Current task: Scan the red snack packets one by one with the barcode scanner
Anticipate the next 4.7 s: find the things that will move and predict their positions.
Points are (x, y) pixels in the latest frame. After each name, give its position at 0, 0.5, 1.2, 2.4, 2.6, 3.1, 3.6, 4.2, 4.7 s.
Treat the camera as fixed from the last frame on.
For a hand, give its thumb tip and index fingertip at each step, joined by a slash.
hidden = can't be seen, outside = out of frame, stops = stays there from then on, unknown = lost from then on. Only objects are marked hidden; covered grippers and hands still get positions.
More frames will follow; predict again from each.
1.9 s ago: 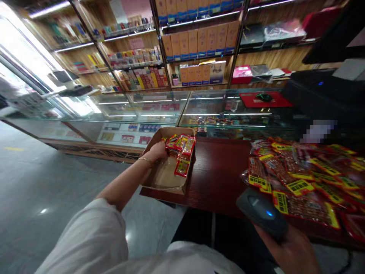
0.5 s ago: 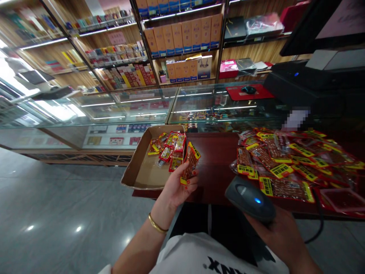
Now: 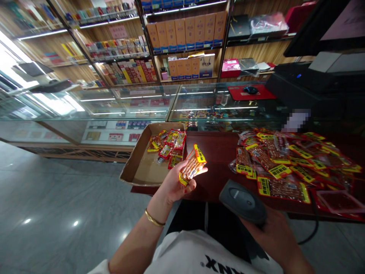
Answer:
black barcode scanner: (243, 202) (249, 205) (272, 211) (244, 211) (245, 219) (248, 223) (260, 202) (243, 199) (248, 199)
small yellow-edged snack packet: (193, 165) (203, 166) (235, 142) stops
red snack packet: (175, 161) (175, 161) (175, 161) (162, 164) (151, 169) (185, 182) (210, 162) (204, 158) (204, 158)
left hand: (188, 160)/(202, 162) (203, 164)/(209, 165) (240, 144)/(240, 142) (161, 167)/(158, 166) (149, 176)/(147, 165) (184, 197)/(177, 181) (212, 166)/(207, 159) (205, 156)/(201, 149) (204, 155)/(201, 147)
right hand: (242, 213)/(240, 206) (248, 216)/(245, 212) (264, 220)/(264, 222) (236, 224)/(236, 222) (236, 232)/(236, 228) (237, 237)/(237, 235) (253, 215)/(251, 214) (240, 209)/(238, 204) (242, 209)/(241, 209)

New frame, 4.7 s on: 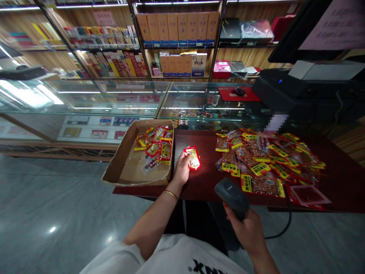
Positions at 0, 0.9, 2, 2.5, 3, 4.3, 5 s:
black barcode scanner: (232, 196) (232, 197) (231, 196) (258, 208) (262, 211) (228, 194) (244, 198)
red snack packet: (192, 158) (192, 157) (191, 157) (249, 146) (280, 146) (277, 146) (277, 146)
red snack packet: (153, 149) (153, 149) (153, 149) (153, 149) (153, 149) (150, 139) (198, 169)
left hand: (191, 154)/(189, 146) (191, 155)/(188, 147) (190, 157)/(188, 152) (249, 146)/(251, 142) (273, 153)/(289, 152) (156, 147)/(154, 139) (193, 174)/(191, 171)
right hand: (226, 206)/(225, 206) (227, 205)/(227, 204) (229, 205)/(227, 202) (251, 213)/(248, 212) (253, 215)/(250, 218) (222, 205)/(222, 202) (234, 206)/(233, 209)

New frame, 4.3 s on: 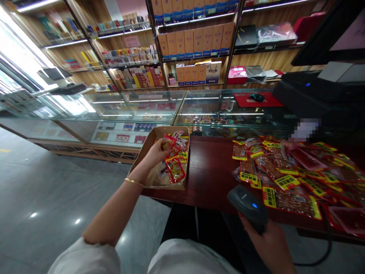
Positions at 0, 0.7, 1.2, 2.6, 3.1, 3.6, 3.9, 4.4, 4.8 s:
black barcode scanner: (248, 205) (268, 212) (258, 208) (245, 203) (247, 205) (264, 213) (275, 220) (280, 228) (271, 216)
red snack packet: (168, 144) (215, 176) (217, 167) (206, 164) (208, 164) (241, 155) (294, 151) (341, 203) (341, 211)
left hand: (173, 152)/(172, 144) (210, 180)/(207, 177) (214, 166)/(213, 163) (207, 164)/(207, 157) (205, 162)/(205, 156) (242, 152)/(237, 149) (309, 161)/(304, 149) (319, 205)/(330, 215) (245, 178)/(269, 175)
right hand: (241, 216)/(241, 214) (255, 220)/(254, 223) (251, 217)/(252, 221) (240, 212)/(239, 208) (243, 214)/(242, 211) (261, 221)/(257, 217) (270, 226)/(266, 223) (275, 234)/(271, 230) (263, 221)/(262, 221)

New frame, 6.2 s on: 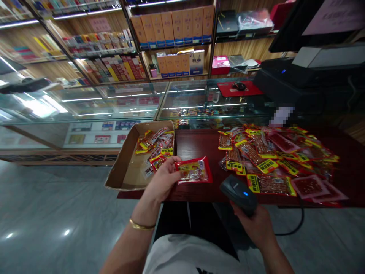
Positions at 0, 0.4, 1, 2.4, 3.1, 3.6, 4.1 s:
black barcode scanner: (239, 194) (241, 200) (232, 197) (264, 206) (280, 206) (287, 215) (291, 218)
red snack packet: (193, 170) (196, 165) (197, 164) (248, 161) (233, 155) (283, 138) (315, 141)
left hand: (188, 173)/(180, 163) (196, 163)/(194, 160) (196, 164)/(194, 160) (253, 155)/(247, 154) (235, 151)/(232, 151) (299, 148)/(286, 132) (320, 140)/(316, 131)
right hand: (233, 203)/(233, 205) (236, 209)/(236, 205) (231, 207)/(229, 200) (259, 215)/(255, 212) (273, 213)/(270, 213) (279, 221)/(277, 223) (283, 224)/(279, 225)

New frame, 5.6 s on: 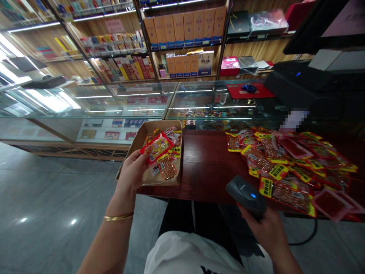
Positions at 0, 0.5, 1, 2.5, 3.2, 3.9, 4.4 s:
black barcode scanner: (246, 196) (246, 197) (240, 199) (276, 217) (278, 217) (249, 196) (250, 200)
red snack packet: (157, 148) (204, 163) (196, 157) (308, 141) (341, 183) stops
large yellow-edged snack packet: (167, 168) (167, 168) (167, 168) (167, 168) (167, 168) (167, 168) (181, 166)
left hand: (151, 153)/(150, 152) (206, 167)/(204, 166) (198, 163)/(196, 158) (313, 152)/(322, 153) (312, 151)/(328, 150) (161, 163)/(163, 152) unknown
right hand: (239, 205)/(239, 202) (240, 206)/(239, 204) (235, 208)/(235, 212) (268, 222)/(265, 225) (273, 222)/(269, 221) (242, 205)/(241, 203) (243, 209)/(243, 207)

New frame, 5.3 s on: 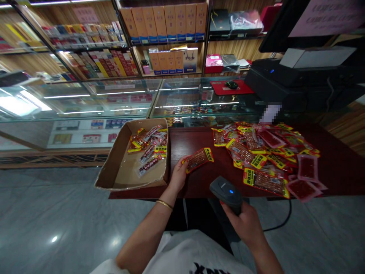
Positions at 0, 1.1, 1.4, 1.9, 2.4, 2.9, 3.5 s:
black barcode scanner: (226, 193) (238, 196) (238, 197) (235, 191) (225, 188) (232, 190) (228, 199)
large yellow-edged snack packet: (197, 160) (269, 137) (295, 131) (313, 138) stops
slim clear snack packet: (149, 164) (149, 164) (149, 164) (149, 164) (153, 162) (187, 157) (200, 165)
left hand: (189, 161)/(191, 157) (256, 135)/(258, 131) (293, 129)/(295, 127) (161, 151)/(162, 148) (150, 169)/(149, 164) (184, 159)/(188, 156) (201, 169)/(203, 163)
right hand: (224, 203)/(223, 199) (235, 203)/(231, 198) (236, 205)/(232, 200) (229, 199)/(229, 198) (220, 198)/(221, 195) (225, 199)/(225, 196) (227, 210)/(224, 204)

